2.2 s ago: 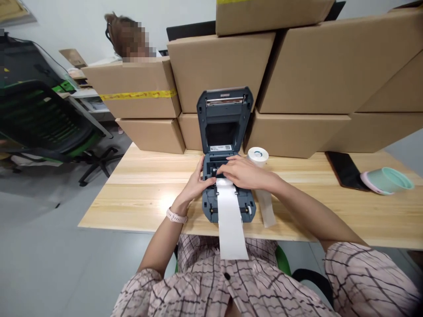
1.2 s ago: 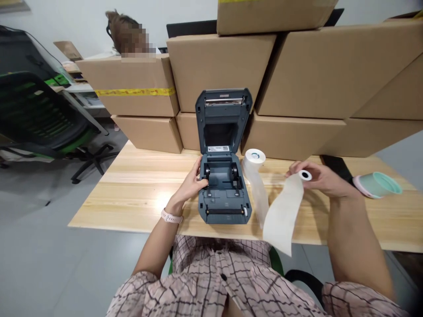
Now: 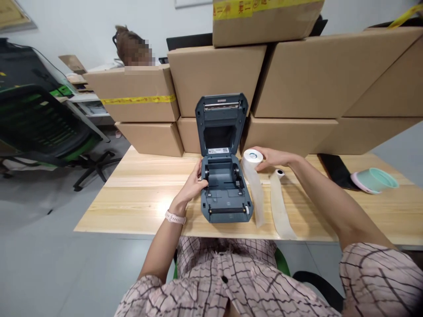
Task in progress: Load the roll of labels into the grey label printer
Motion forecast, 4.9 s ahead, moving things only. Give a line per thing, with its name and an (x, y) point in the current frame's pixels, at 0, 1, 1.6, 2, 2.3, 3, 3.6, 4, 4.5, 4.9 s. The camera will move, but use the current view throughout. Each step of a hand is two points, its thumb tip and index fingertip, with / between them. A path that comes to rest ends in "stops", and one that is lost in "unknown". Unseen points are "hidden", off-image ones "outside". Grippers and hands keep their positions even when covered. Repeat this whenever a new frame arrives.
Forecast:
grey label printer: (223, 164) (221, 157) (221, 159) (220, 159) (221, 159) (225, 167) (224, 184) stops
large wide label roll: (252, 161) (221, 176) stops
left hand: (209, 183)/(203, 156) (208, 183)/(204, 156) (210, 183)/(205, 155) (218, 181)/(203, 156) (236, 224)/(236, 196) (197, 224)/(206, 232) (214, 201)/(196, 178) (212, 206)/(199, 185) (228, 234)/(217, 253) (196, 215)/(197, 205)
right hand: (254, 171)/(245, 155) (219, 187)/(214, 171) (231, 221)/(219, 208) (227, 239)/(216, 205) (262, 242)/(237, 220) (260, 126)/(236, 126) (241, 203)/(253, 176) (242, 204)/(250, 177) (243, 204)/(246, 181) (225, 202)/(224, 200)

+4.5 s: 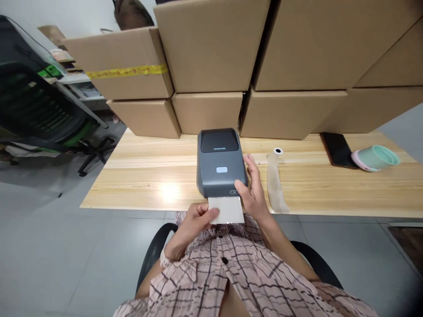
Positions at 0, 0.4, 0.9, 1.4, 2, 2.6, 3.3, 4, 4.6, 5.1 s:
grey label printer: (220, 163) (219, 162) (222, 163) (220, 141) (221, 139) (222, 136) (221, 143) stops
small narrow label roll: (277, 154) (277, 154) (277, 154) (277, 154) (277, 154) (277, 154) (277, 154) (266, 151) (217, 159) (216, 157)
large wide label roll: (218, 154) (218, 154) (218, 154) (218, 154) (218, 154) (231, 145) (251, 139) (250, 136) stops
left hand: (221, 206)/(211, 223) (192, 190)/(192, 182) (207, 194)/(194, 173) (196, 144)/(187, 124) (209, 160)/(198, 136) (206, 163)/(196, 136) (206, 163)/(199, 135) stops
right hand: (237, 179)/(242, 157) (220, 177)/(219, 176) (244, 191)/(247, 167) (234, 121)/(250, 82) (217, 119)/(218, 87) (237, 160)/(213, 124) (252, 144)/(248, 126) (266, 157)/(250, 149) (214, 161)/(211, 156) (223, 175)/(213, 173)

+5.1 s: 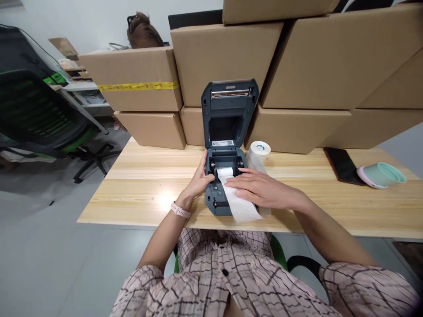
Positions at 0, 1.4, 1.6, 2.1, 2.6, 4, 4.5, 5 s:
grey label printer: (227, 154) (227, 153) (227, 153) (228, 154) (232, 167) (231, 179) (232, 179) (230, 159)
left hand: (217, 178)/(208, 149) (222, 175)/(209, 149) (222, 175)/(209, 149) (222, 175)/(209, 149) (189, 159)/(185, 142) (238, 224)/(234, 236) (194, 200)/(200, 195) (215, 167)/(206, 149)
right hand: (234, 193)/(223, 189) (231, 229)/(224, 205) (230, 229)/(223, 204) (272, 115)/(279, 87) (287, 140)/(253, 128) (248, 198)/(235, 187) (253, 201)/(244, 176) (259, 150)/(267, 117)

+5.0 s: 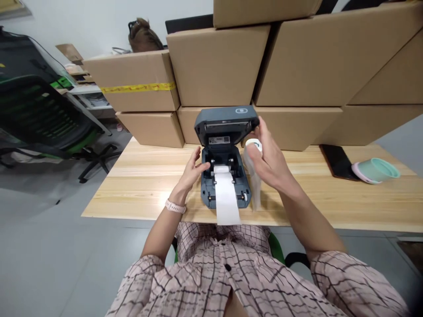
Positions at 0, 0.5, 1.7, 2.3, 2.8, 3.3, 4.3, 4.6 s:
small narrow label roll: (221, 169) (221, 169) (218, 173) (287, 164) stops
large wide label roll: (253, 147) (253, 147) (253, 147) (253, 147) (253, 147) (249, 149) (220, 166) (219, 165)
right hand: (246, 144)/(255, 114) (232, 118)/(241, 85) (222, 173)/(210, 169) (280, 168)/(284, 163) (267, 156)/(266, 146) (251, 155)/(248, 142) (215, 176)/(210, 161) (223, 203)/(211, 191)

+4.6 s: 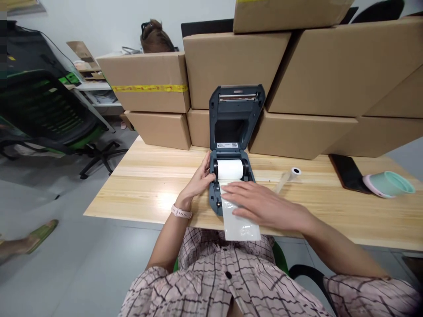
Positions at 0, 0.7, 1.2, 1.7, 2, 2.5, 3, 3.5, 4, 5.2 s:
grey label printer: (232, 153) (232, 153) (232, 154) (238, 168) (238, 180) (235, 179) (236, 182) (234, 179) (234, 180) (232, 156)
left hand: (218, 175)/(211, 149) (219, 175)/(214, 151) (219, 174)/(212, 153) (196, 170)/(194, 153) (226, 187)/(231, 168) (225, 191)/(204, 168) (235, 228)/(231, 239) (207, 206)/(210, 213) (211, 202)/(207, 181) (215, 176)/(209, 155)
right hand: (233, 211)/(221, 197) (225, 224)/(216, 199) (269, 122)/(266, 101) (278, 136)/(248, 130) (253, 191)/(239, 174) (250, 195)/(260, 169) (251, 194)/(259, 172) (235, 201)/(234, 192) (257, 205)/(258, 181) (237, 142)/(239, 113)

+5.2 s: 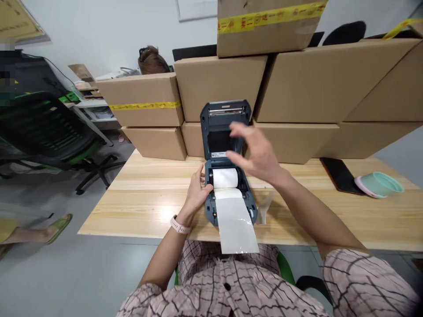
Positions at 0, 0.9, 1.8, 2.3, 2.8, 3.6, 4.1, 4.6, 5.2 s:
grey label printer: (227, 165) (227, 167) (225, 165) (226, 163) (226, 164) (226, 163) (225, 163) (226, 163) (229, 188)
small narrow label roll: hidden hidden (289, 180) (222, 182) (222, 182) (224, 182) (225, 182) (225, 182) hidden
large wide label roll: (225, 178) (272, 156) (261, 165) stops
left hand: (211, 185)/(204, 164) (210, 187)/(210, 167) (211, 186)/(210, 167) (210, 186)/(210, 167) (213, 185)/(211, 167) (217, 184)/(209, 167) (218, 184)/(209, 167) (210, 174)/(208, 168) (221, 198)/(200, 176)
right hand: (228, 152)/(227, 125) (269, 166)/(260, 138) (295, 185)/(282, 177) (221, 186)/(217, 182) (235, 213)/(224, 204) (234, 221)/(222, 210) (247, 230)/(232, 211) (258, 96)/(240, 100) (245, 201)/(246, 181)

